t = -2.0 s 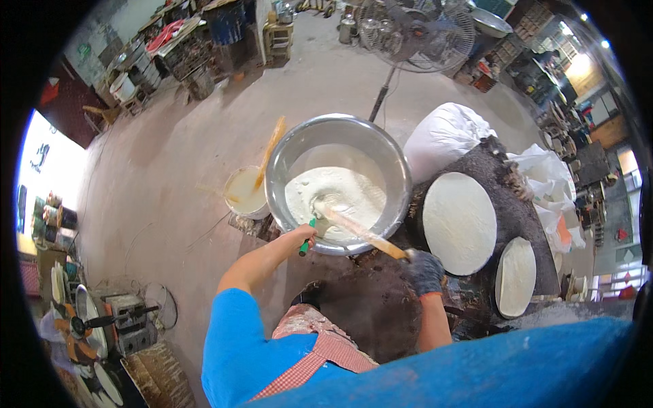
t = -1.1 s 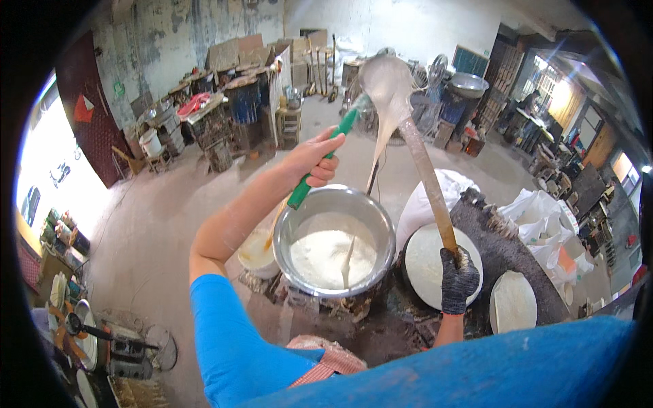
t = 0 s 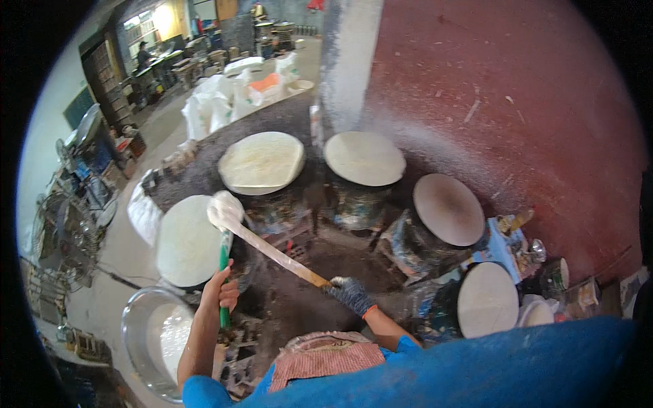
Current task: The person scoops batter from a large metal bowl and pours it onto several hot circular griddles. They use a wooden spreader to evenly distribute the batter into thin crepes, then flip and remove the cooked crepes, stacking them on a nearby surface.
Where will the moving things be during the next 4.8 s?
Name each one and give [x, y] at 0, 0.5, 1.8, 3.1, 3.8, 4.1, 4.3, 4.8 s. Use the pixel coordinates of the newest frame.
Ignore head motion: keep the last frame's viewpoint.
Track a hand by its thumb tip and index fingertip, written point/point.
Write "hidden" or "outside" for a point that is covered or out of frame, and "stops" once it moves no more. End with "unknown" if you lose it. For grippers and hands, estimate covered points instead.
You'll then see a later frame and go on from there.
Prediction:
green-handled metal ladle: [225, 255] [435, 205] [390, 199] [381, 209] [356, 222] [355, 225] [350, 224] [344, 230]
long wooden spreader: [281, 258] [469, 264] [449, 208] [454, 200] [461, 193] [437, 212] [451, 191] [442, 204]
left hand: [225, 269]/[230, 267] [430, 212]/[431, 214] [376, 212]/[381, 199] [372, 228]/[374, 211] [353, 240]/[347, 229] [351, 242]/[345, 232] [348, 243]/[341, 233] [343, 250]/[336, 239]
right hand: [324, 290]/[331, 288] [463, 311]/[467, 311] [445, 241]/[447, 243] [467, 233]/[467, 232] [470, 221]/[467, 225] [467, 238]/[465, 239] [470, 221]/[467, 222] [471, 227]/[469, 226]

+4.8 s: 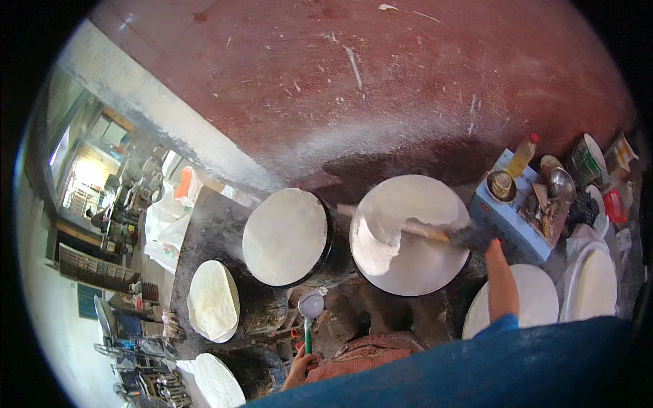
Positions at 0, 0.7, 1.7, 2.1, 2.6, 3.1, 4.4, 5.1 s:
green-handled metal ladle: [308, 330] [293, 334] [296, 332] [306, 327] [314, 327] [299, 320] [374, 277] [324, 322]
long wooden spreader: [398, 224] [416, 293] [396, 281] [419, 293] [456, 227] [465, 243] [416, 291] [439, 273]
left hand: [314, 355]/[307, 341] [290, 357]/[293, 340] [294, 358]/[297, 343] [303, 354]/[306, 337] [310, 352]/[315, 337] [297, 345]/[298, 340] [379, 287]/[375, 285] [317, 337]/[329, 331]
right hand: [452, 231]/[451, 227] [419, 342]/[424, 334] [413, 325]/[419, 320] [432, 329]/[436, 322] [456, 277]/[461, 270] [452, 293]/[453, 289] [426, 337]/[432, 326] [442, 328]/[453, 322]

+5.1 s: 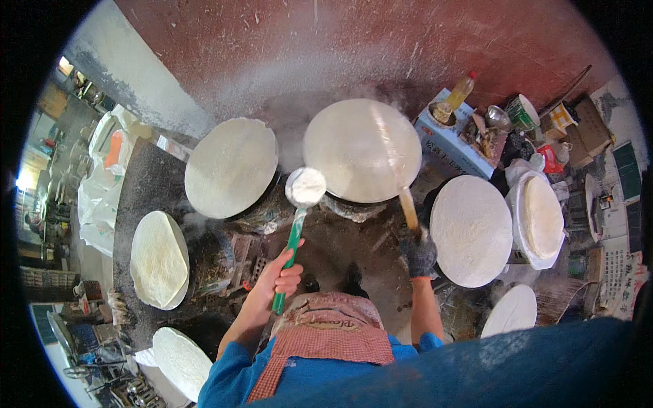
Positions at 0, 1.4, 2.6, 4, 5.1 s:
green-handled metal ladle: [295, 233] [234, 368] [275, 319] [343, 332] outside
long wooden spreader: [398, 178] [168, 303] [482, 56] hidden outside
thin round cooked crepe: [159, 260] [159, 260] [373, 106] hidden hidden
left hand: [290, 251]/[302, 242] [242, 375]/[242, 371] [281, 323]/[289, 318] [347, 337]/[357, 335] outside
right hand: [411, 233]/[419, 227] [203, 282]/[196, 276] [432, 110]/[433, 115] [422, 165]/[421, 165] [255, 401]/[249, 395]

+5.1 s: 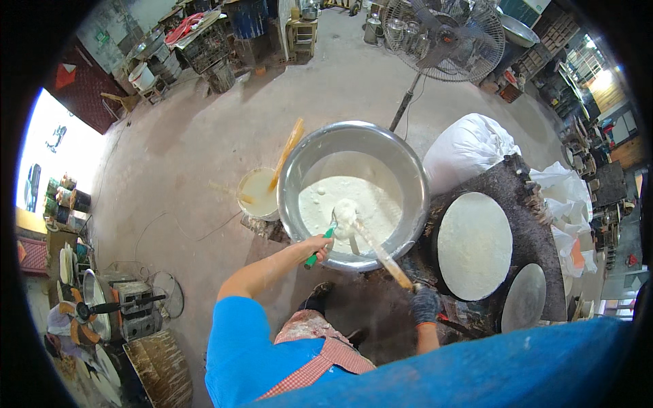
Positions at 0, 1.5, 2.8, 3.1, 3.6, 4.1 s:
green-handled metal ladle: [330, 233] [405, 206] [541, 289] [529, 280] [485, 288] [486, 291]
long wooden spreader: [380, 252] [429, 251] [528, 320] [533, 302] [531, 325] [527, 294]
left hand: [333, 241]/[330, 244] [389, 228]/[391, 226] [528, 291]/[541, 284] [516, 289]/[526, 276] [466, 303]/[476, 287] [465, 312]/[474, 294]
right hand: [407, 291]/[415, 288] [426, 320]/[429, 316] [506, 349]/[508, 347] [511, 333]/[511, 332] [509, 333]/[508, 331] [508, 330]/[509, 326]

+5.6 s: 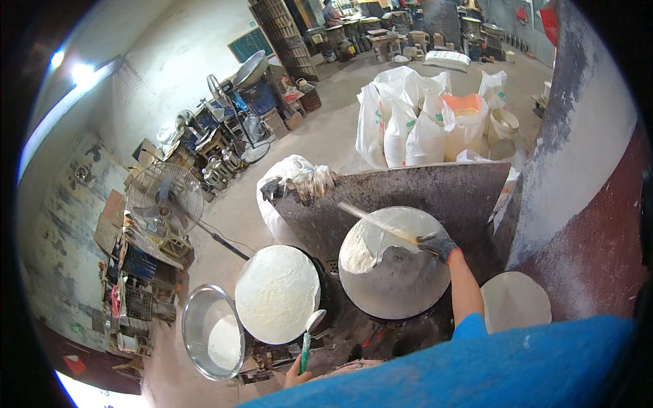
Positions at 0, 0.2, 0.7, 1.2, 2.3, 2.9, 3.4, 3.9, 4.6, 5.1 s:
green-handled metal ladle: [307, 342] [306, 348] [305, 353] [296, 354] [268, 364] [291, 356] [308, 352] [296, 350] [294, 352] [315, 315]
long wooden spreader: [384, 225] [384, 268] [385, 278] [396, 289] [412, 309] [386, 314] [440, 269] [434, 276] [402, 292] [416, 287]
left hand: [309, 373]/[300, 355] [311, 375]/[301, 355] [310, 382]/[301, 364] [299, 384]/[292, 366] [268, 387]/[273, 369] [286, 379]/[294, 364] [304, 375]/[311, 360] [294, 372]/[301, 358] [294, 371]/[298, 358] [318, 333]/[320, 321]
right hand: [424, 250]/[424, 246] [435, 276]/[434, 275] [440, 281]/[436, 278] [460, 299]/[456, 297] [402, 351]/[407, 346] [409, 352]/[415, 346] [441, 317]/[445, 311] [430, 313]/[433, 307] [418, 333]/[420, 327] [436, 331]/[442, 321]

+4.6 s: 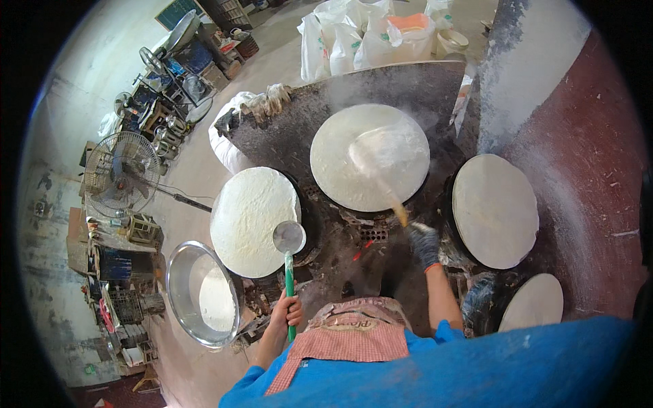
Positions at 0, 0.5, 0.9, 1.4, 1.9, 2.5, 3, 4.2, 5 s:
green-handled metal ladle: [289, 275] [300, 226] [329, 200] [315, 256] [310, 305] [274, 335] [252, 323] [338, 365] [363, 399]
long wooden spreader: [383, 186] [396, 177] [411, 200] [373, 243] [419, 205] [370, 247] [343, 278] [430, 381] outside
left hand: [294, 298]/[295, 282] [308, 245]/[306, 232] [341, 216]/[336, 210] [311, 269]/[320, 262] [310, 315]/[317, 312] [275, 342]/[282, 339] [252, 331]/[257, 331] [327, 363]/[338, 371] [354, 397]/[360, 404]
right hand: [410, 225]/[410, 219] [428, 219]/[431, 207] [424, 249]/[430, 238] [400, 282]/[406, 280] [431, 250]/[442, 245] [395, 298]/[401, 292] [360, 333]/[369, 328] outside/[399, 407] outside

